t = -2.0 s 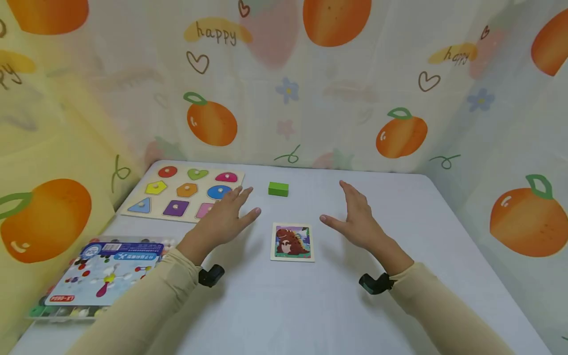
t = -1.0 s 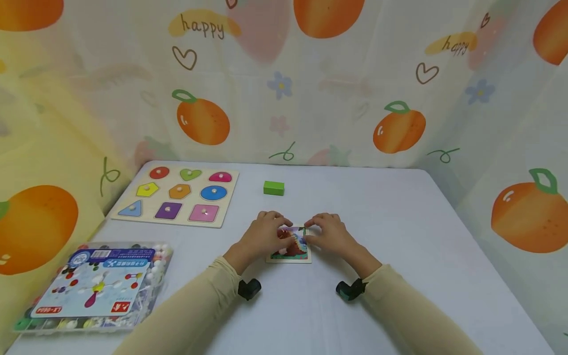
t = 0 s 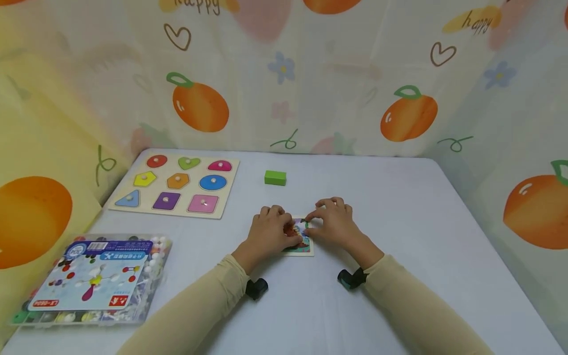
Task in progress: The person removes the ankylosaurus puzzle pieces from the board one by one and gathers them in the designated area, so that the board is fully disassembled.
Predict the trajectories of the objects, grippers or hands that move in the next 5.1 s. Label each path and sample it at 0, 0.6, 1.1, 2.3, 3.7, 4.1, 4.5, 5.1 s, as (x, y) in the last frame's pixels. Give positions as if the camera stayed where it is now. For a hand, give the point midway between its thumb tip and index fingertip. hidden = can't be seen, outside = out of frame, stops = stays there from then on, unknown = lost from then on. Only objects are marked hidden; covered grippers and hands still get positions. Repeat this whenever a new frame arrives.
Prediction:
white, purple and green corner puzzle piece: (304, 224) (301, 224) (300, 222) (388, 222) (385, 226) stops
lilac and brown edge puzzle piece: hidden hidden hidden hidden (290, 223) (290, 221) (334, 217) (362, 223)
right hand: (300, 226) (301, 224) (301, 223) (384, 222) (292, 224) (293, 221) (336, 219) (365, 224)

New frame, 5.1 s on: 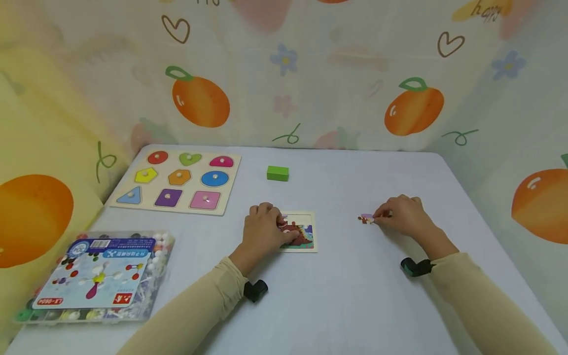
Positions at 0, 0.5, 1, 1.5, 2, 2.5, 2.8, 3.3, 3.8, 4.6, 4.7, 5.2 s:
pink and brown corner puzzle piece: hidden (279, 221) (282, 222) (283, 221) (341, 214) (348, 221) hidden hidden hidden hidden hidden hidden
blue, purple and brown edge puzzle piece: (307, 231) (307, 231) (307, 231) (307, 231) (307, 231) (307, 231) (307, 231) (307, 234) (307, 233) (309, 233) (308, 232) (330, 235)
left hand: (284, 228) (278, 232) (276, 234) (276, 235) (276, 236) (275, 237) (277, 236) (293, 235) (295, 239) stops
right hand: (369, 220) (305, 214) (281, 216) (281, 216) (337, 211) (346, 217) (332, 217) (305, 236) (304, 235) (303, 234) (303, 234) (328, 236)

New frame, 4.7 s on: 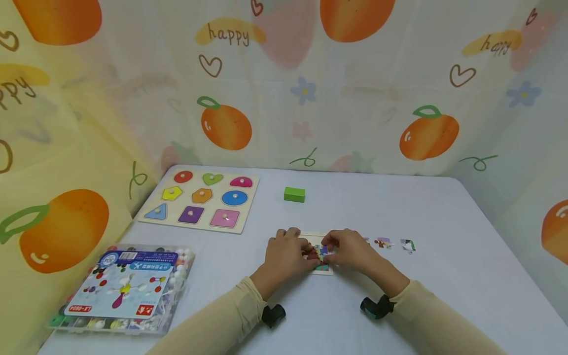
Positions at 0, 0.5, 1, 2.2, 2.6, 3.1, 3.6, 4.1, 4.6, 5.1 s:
blue, purple and brown edge puzzle piece: (323, 251) (345, 255) (365, 260) hidden hidden (365, 260) stops
brown cross-shaped puzzle piece: (312, 252) (312, 252) (312, 252) (307, 250) (346, 249) (394, 263) stops
blue, brown and pink edge puzzle piece: (299, 252) (299, 252) (299, 252) (299, 252) (299, 252) (299, 252) (299, 252) (301, 254) (320, 243) (415, 266)
left hand: (309, 257) (309, 258) (308, 257) (299, 257) (299, 257) (298, 256) (297, 259) stops
right hand: (318, 253) (343, 256) (363, 262) (308, 247) (343, 248) (390, 261) (320, 252) (300, 252) (321, 244) (415, 265)

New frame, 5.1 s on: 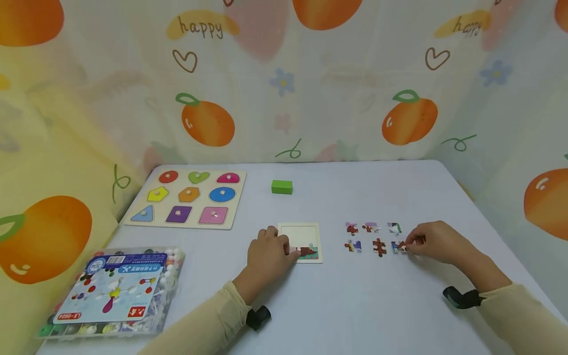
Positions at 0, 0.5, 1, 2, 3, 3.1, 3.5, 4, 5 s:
teal and brown corner puzzle piece: (312, 253) (312, 253) (311, 253) (311, 252) (311, 252) (311, 252) (313, 252) (408, 271) (408, 273)
right hand: (400, 246) (372, 242) (310, 253) (309, 255) (310, 255) (310, 255) (314, 253) (403, 275) (304, 254)

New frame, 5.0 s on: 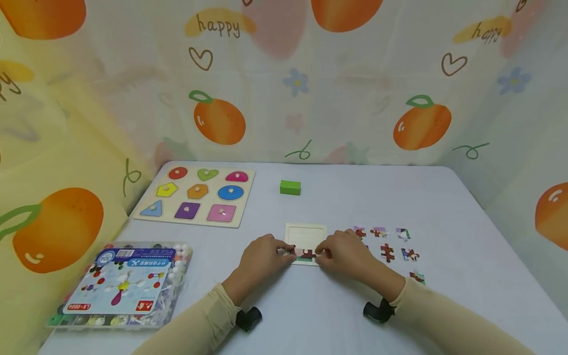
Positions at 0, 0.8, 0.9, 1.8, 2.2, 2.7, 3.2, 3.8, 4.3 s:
brown and green edge puzzle piece: (307, 255) (317, 254) (332, 254) (394, 279) stops
green, pink and brown corner puzzle piece: (290, 252) (290, 252) (290, 252) (290, 252) (293, 253) (293, 252) (296, 252) (352, 269) (365, 268)
left hand: (288, 253) (289, 253) (288, 253) (289, 254) (288, 257) (288, 257) (291, 255) (345, 272) (357, 273)
right hand: (312, 256) (323, 253) (337, 255) (396, 279) (398, 271) (401, 274) (402, 273) (423, 265) (436, 270)

